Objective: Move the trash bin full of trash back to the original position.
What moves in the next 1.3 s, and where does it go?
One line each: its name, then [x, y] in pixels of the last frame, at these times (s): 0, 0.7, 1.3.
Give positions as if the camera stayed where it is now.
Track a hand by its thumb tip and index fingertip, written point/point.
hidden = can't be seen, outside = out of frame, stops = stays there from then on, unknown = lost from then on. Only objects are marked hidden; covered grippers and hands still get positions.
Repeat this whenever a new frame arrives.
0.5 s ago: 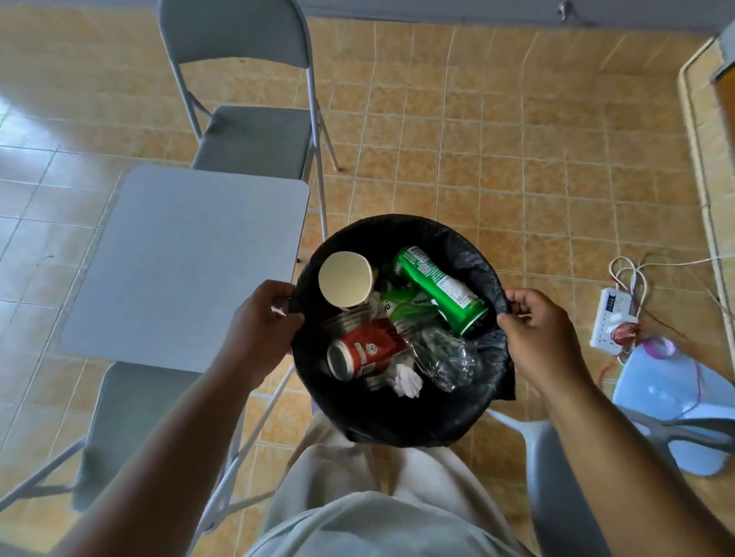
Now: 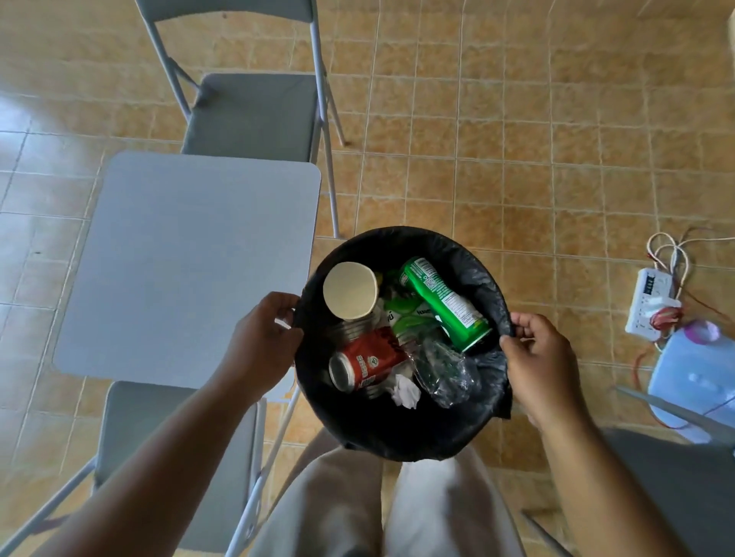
black-lined trash bin full of trash: [402, 342] [388, 317] [378, 313]
left hand: [294, 337]/[304, 311] [337, 324]/[342, 307] [341, 321]/[340, 309]
right hand: [505, 338]/[506, 318] [439, 315]/[439, 304] [422, 312]/[419, 303]

